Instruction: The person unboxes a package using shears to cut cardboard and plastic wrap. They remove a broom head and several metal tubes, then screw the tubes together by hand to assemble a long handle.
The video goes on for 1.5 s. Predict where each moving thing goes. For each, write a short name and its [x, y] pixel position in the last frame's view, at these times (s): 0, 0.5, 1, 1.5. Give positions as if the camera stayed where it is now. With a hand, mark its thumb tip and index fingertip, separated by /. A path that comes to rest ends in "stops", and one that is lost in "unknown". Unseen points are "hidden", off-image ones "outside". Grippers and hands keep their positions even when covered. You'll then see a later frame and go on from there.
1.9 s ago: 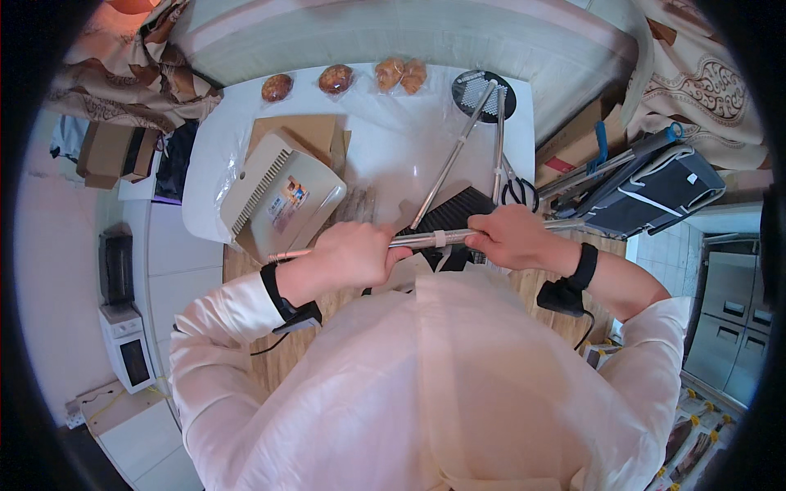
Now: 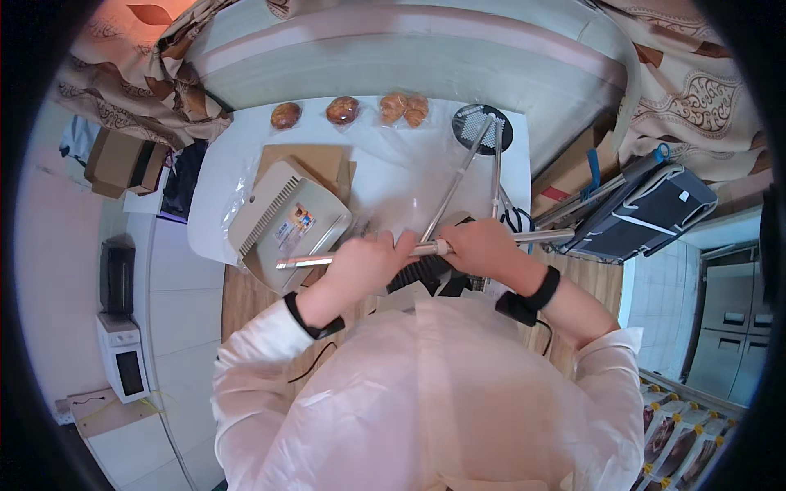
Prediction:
short metal tube: [356, 257] [326, 234] [394, 204] [426, 210]
metal tube with plastic connector: [511, 239] [563, 219] [581, 257] [592, 306]
left hand: [403, 258]/[394, 247] [330, 249]/[318, 240] [401, 216]/[388, 212] [429, 220]/[415, 218]
right hand: [448, 251]/[453, 245] [524, 219]/[525, 209] [578, 255]/[579, 263] [599, 309]/[607, 303]

